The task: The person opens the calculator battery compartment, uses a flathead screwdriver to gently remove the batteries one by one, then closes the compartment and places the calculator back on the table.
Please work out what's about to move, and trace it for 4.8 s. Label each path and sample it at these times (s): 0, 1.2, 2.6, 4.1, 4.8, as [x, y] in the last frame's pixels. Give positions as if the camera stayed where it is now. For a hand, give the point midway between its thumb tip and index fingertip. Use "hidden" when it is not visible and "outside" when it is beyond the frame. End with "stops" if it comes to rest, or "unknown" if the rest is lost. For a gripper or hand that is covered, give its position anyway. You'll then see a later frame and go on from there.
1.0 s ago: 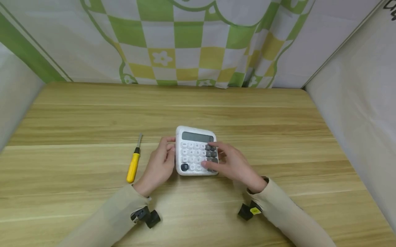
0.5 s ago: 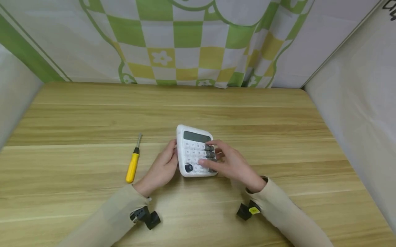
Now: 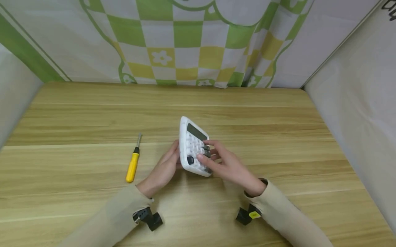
left hand: [180, 141] [183, 143] [182, 145] [173, 143] [171, 142]
right hand: [196, 149] [193, 144] [201, 141] [212, 140] [209, 144]

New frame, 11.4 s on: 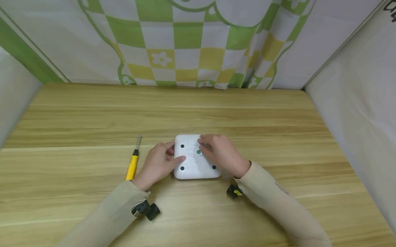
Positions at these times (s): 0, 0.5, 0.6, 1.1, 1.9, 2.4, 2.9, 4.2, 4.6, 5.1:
small white battery cover: hidden hidden hidden hidden hidden [191, 140] [193, 135] [197, 134] [208, 133] [220, 134]
right hand: [194, 144] [190, 143] [190, 143] [193, 145] [194, 145] [192, 143] [191, 136] [197, 136] [206, 136] [218, 135]

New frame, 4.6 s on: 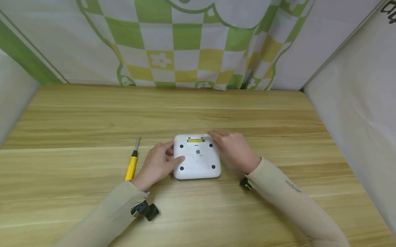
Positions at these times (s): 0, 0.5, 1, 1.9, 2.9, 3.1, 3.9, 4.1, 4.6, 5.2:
small white battery cover: [207, 134] [220, 135] [231, 138] [237, 141] [238, 144] [237, 144] [237, 145] [241, 145] stops
right hand: [205, 137] [217, 136] [227, 138] [233, 142] [233, 146] [233, 146] [233, 147] [229, 147] [218, 149] [208, 154]

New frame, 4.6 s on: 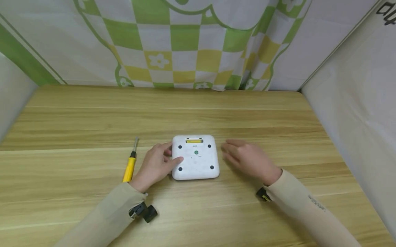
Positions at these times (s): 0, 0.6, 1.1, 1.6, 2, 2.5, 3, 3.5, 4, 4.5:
yellow-handled screwdriver: [131, 164] [131, 164] [131, 164] [131, 164] [131, 164] [131, 164] [131, 164] [131, 164] [136, 147] [139, 145]
left hand: [172, 149] [172, 149] [172, 149] [172, 149] [170, 151] [162, 156] [145, 160] [134, 160] [132, 157] [131, 154]
right hand: [217, 150] [207, 154] [203, 159] stops

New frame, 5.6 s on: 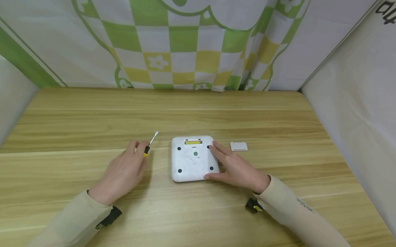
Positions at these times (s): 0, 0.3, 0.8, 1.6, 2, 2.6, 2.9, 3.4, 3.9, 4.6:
yellow-handled screwdriver: [145, 153] [150, 152] [157, 152] [167, 148] [174, 145] [184, 141] hidden hidden hidden hidden
left hand: [143, 151] [149, 148] [155, 151] [161, 148] [163, 145] [167, 145] [171, 141] [172, 139] [181, 139] [175, 140]

